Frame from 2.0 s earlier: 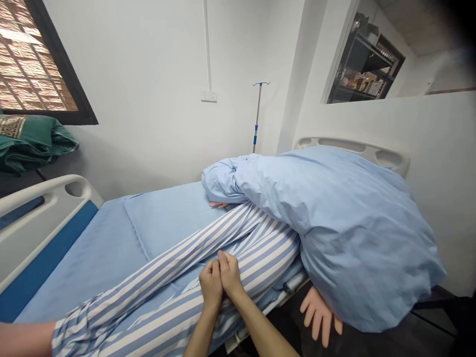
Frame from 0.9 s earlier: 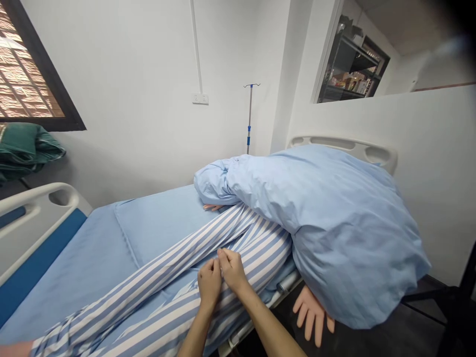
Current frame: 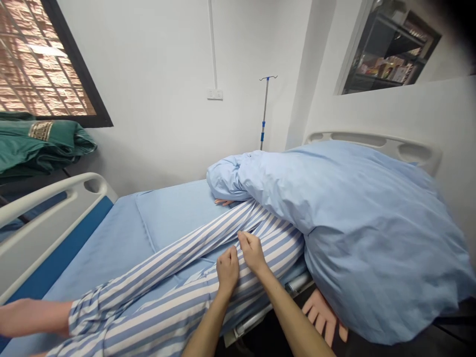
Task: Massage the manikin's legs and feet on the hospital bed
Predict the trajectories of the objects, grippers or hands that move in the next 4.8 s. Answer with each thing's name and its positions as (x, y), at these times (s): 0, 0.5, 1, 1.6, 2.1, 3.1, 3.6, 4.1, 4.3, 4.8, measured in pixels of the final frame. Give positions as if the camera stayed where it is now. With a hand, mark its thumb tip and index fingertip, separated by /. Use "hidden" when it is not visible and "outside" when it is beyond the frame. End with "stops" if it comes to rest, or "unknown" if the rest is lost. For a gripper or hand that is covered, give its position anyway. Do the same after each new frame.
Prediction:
left hand: (234, 247)/(237, 260) (241, 238)/(242, 252) (243, 242)/(246, 254) (250, 239)/(253, 251) (248, 238)/(250, 251) (255, 230)/(260, 241) (263, 231)/(265, 243) (260, 226)/(266, 238) (260, 222)/(268, 233) (264, 224)/(272, 233)
right hand: (240, 235)/(242, 248) (244, 239)/(244, 251) (248, 232)/(250, 244) (252, 233)/(254, 245) (252, 234)/(258, 244) (260, 228)/(264, 239) (264, 223)/(269, 234) (267, 224)/(272, 234) stops

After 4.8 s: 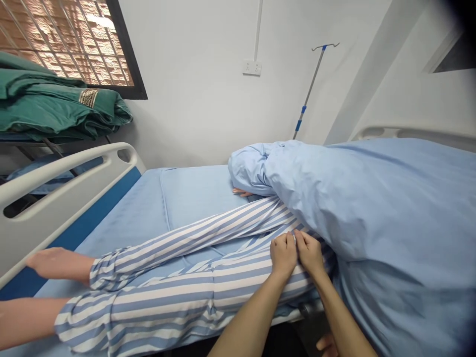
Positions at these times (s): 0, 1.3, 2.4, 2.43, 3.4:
manikin's right foot: (57, 263) (57, 263) (57, 263) (57, 263) (63, 275)
left hand: (289, 234)/(296, 245) (201, 253)/(201, 268) (110, 291)/(118, 290) (111, 290)/(118, 291) (83, 281)/(88, 282)
right hand: (296, 233)/(297, 245) (286, 242)/(288, 253) outside/(27, 214) (3, 243)/(37, 216) (103, 278)/(121, 262)

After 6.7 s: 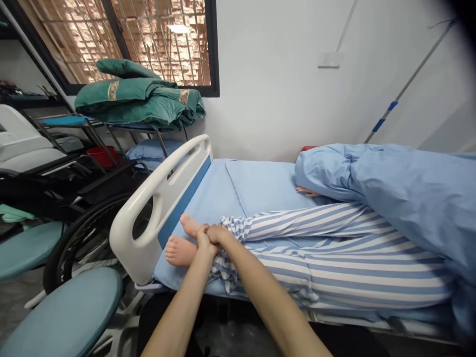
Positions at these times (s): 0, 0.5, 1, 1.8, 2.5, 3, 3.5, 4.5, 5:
manikin's left foot: (180, 251) (180, 251) (180, 251) (180, 251) (178, 260) (182, 253) stops
right hand: (204, 239)/(205, 233) (206, 233)/(208, 235) (207, 232)/(209, 232) (211, 234)/(211, 222) (201, 278)/(202, 254) (196, 248)/(194, 237) (185, 232)/(181, 217) (201, 276)/(204, 255) (203, 275)/(204, 254)

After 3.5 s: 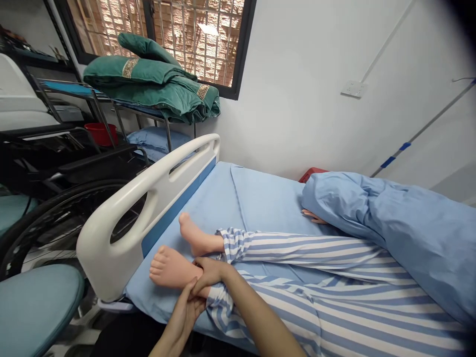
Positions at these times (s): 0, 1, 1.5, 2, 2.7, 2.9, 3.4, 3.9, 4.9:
right hand: (177, 241)/(176, 222) (187, 306)/(196, 277) (190, 304)/(194, 273) (190, 298)/(192, 274) (191, 312)/(196, 286) (194, 311)/(198, 285) (195, 300)/(196, 277) (191, 307)/(191, 277) (191, 316)/(194, 286)

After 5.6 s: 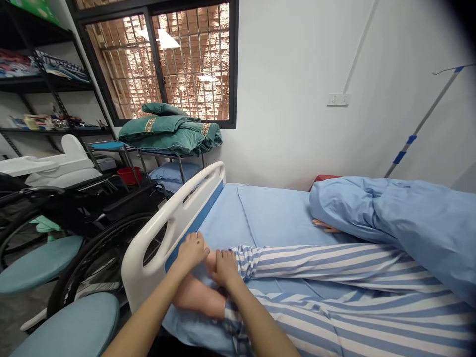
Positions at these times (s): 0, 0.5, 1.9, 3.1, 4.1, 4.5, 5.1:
left hand: (206, 247)/(204, 236) (212, 241)/(208, 243) (207, 244)/(202, 245) (201, 240)/(198, 241) (213, 244)/(211, 245) (202, 273)/(205, 269) (197, 269)/(193, 272)
right hand: (215, 271)/(218, 256) (217, 274)/(220, 259) (215, 275)/(224, 257) (216, 274)/(223, 259) (219, 271)/(224, 257) (215, 273)/(224, 257) (211, 291)/(212, 269)

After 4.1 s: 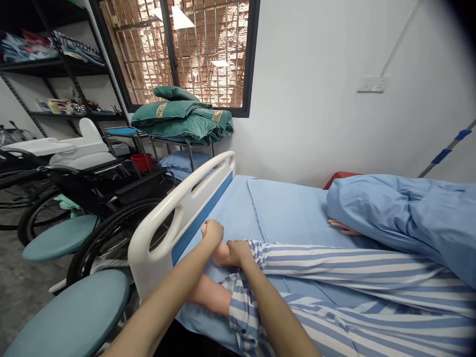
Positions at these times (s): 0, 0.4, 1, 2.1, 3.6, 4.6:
manikin's left foot: (205, 292) (203, 295) (196, 292) (204, 265) stops
left hand: (219, 235)/(217, 236) (206, 265)/(210, 261) (201, 260)/(197, 262) (205, 235)/(201, 239) (211, 242)/(204, 242) (197, 242)/(198, 247)
right hand: (223, 264)/(229, 250) (219, 265)/(229, 250) (215, 284)/(216, 262) (218, 292)/(223, 267) (218, 293)/(223, 269) unknown

